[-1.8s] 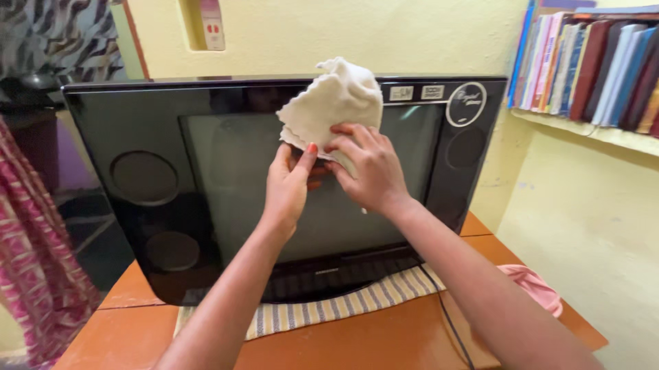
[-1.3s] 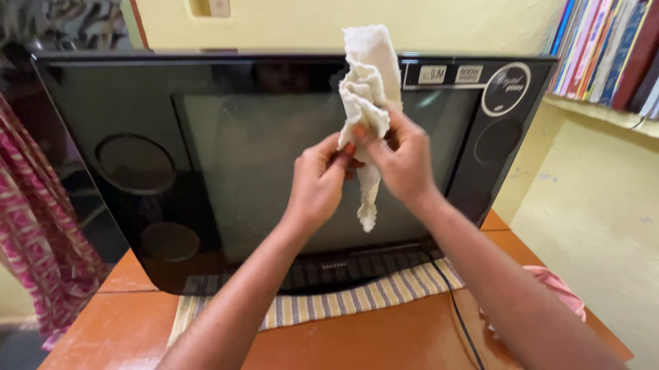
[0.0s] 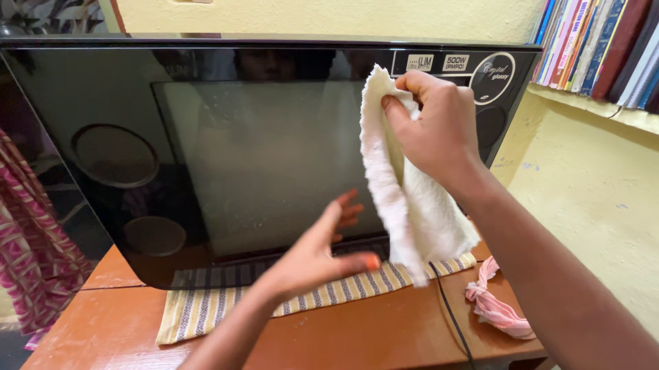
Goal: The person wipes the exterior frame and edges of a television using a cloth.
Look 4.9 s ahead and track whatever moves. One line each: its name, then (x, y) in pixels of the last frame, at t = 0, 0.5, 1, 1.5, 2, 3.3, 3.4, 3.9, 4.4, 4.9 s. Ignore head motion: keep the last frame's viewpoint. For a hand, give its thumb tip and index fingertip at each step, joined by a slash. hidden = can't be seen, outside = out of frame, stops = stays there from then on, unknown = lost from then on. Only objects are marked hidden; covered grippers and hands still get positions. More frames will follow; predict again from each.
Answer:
white cleaning cloth: (412, 190) (391, 207) (349, 191) (340, 185) (339, 168) (328, 181) (332, 159) (361, 36) (368, 35) (365, 32)
left hand: (378, 263)/(352, 190) (318, 201)/(330, 209) (295, 198)/(214, 130) (263, 170)/(264, 147) (259, 164)/(247, 156) (296, 169)/(297, 146) (292, 156)/(299, 129) (349, 20)/outside (367, 56)/(354, 25) (363, 46)/(348, 35)
right hand: (388, 95)/(392, 86) (423, 94)/(420, 89) (412, 151)/(407, 114) (408, 126)/(409, 112) (416, 109)/(411, 113) (333, 189)/(321, 151) (341, 161)/(327, 134) (391, 39)/(364, 23) (379, 35)/(358, 16) (379, 36)/(367, 38)

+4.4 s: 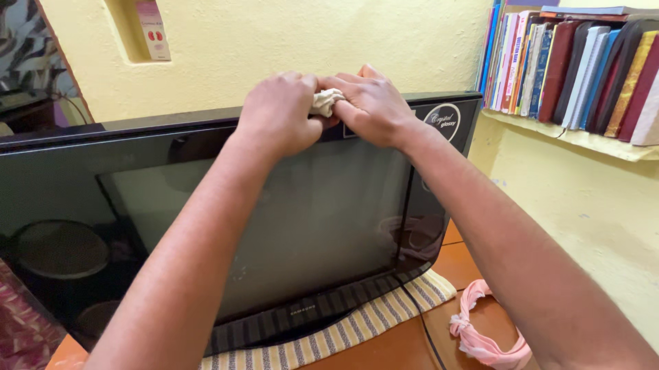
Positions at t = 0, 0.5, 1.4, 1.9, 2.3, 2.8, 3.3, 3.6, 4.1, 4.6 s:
white cleaning cloth: (325, 102) (322, 97) (332, 95) (345, 93) (357, 94) (377, 89) (413, 84) (435, 84) (444, 81) (440, 88)
left hand: (327, 121)/(311, 90) (322, 110)/(306, 98) (314, 106)/(303, 106) (326, 104)/(317, 104) (339, 105)/(328, 104) (355, 100)/(347, 99) (392, 95)/(383, 93) (414, 95)/(405, 95) (420, 90)/(415, 91) (417, 100)/(414, 101)
right hand: (335, 104)/(314, 85) (336, 103)/(325, 104) (346, 108)/(340, 105) (360, 105)/(356, 103) (374, 106)/(370, 106) (393, 102)/(387, 101) (429, 94)/(419, 91) (451, 90)/(437, 85) (460, 83)/(442, 76) (454, 93)/(444, 95)

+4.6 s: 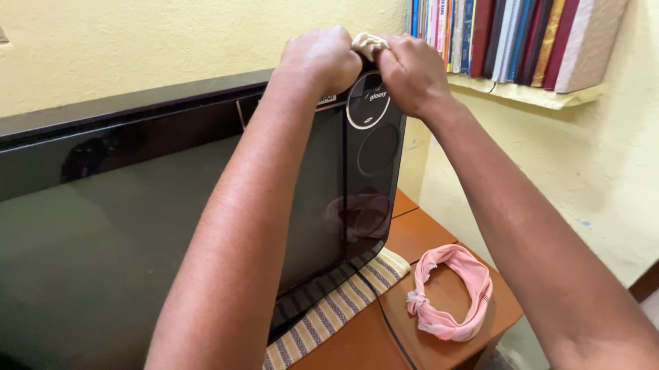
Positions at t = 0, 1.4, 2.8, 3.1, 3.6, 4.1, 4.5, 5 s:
white cleaning cloth: (368, 44) (283, 62) (186, 67) (183, 69) (212, 67) (213, 72) (208, 71) (215, 75)
left hand: (343, 60)/(340, 62) (255, 72)/(267, 70) (198, 119)/(193, 93) (195, 120)/(208, 98) (219, 111)/(228, 101) (215, 116)/(227, 105) (215, 119)/(219, 94) (193, 86)/(196, 92)
right hand: (383, 49)/(373, 52) (302, 68)/(294, 59) (199, 77)/(211, 71) (195, 86)/(219, 84) (209, 78)/(236, 86) (217, 84)/(242, 94) (211, 83)/(234, 91) (207, 85)/(228, 84)

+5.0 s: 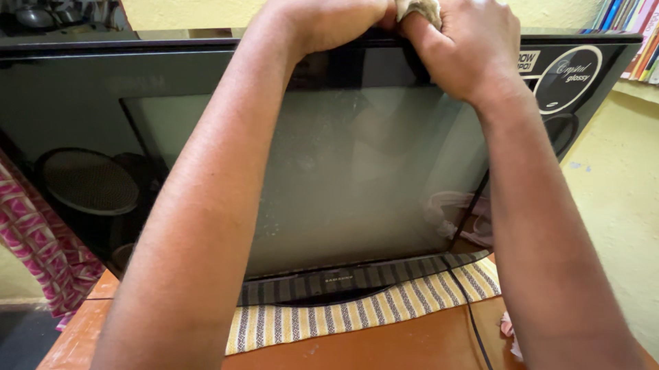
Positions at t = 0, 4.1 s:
white cleaning cloth: (417, 9) outside
right hand: (408, 18)/(421, 23) outside/(14, 53)

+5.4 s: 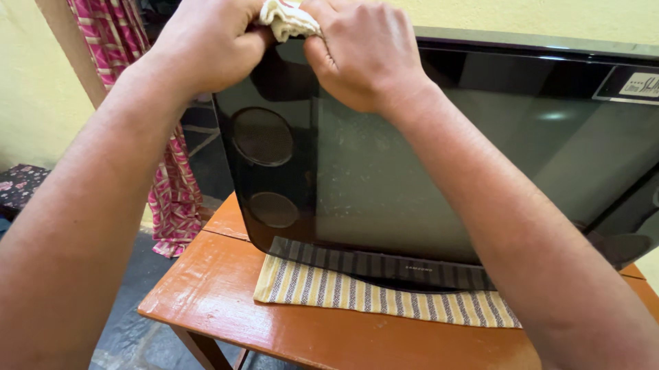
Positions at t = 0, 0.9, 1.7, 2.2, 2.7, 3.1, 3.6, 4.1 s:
white cleaning cloth: (287, 18) (362, 32) (440, 48) (559, 51) (655, 46) outside outside hidden
left hand: (265, 33)/(274, 22) (346, 50)/(347, 45) (423, 59)/(432, 54) (536, 69)/(530, 63) (617, 62)/(617, 55) (652, 66)/(641, 62) outside outside
right hand: (311, 36)/(305, 9) (364, 40)/(372, 36) unknown

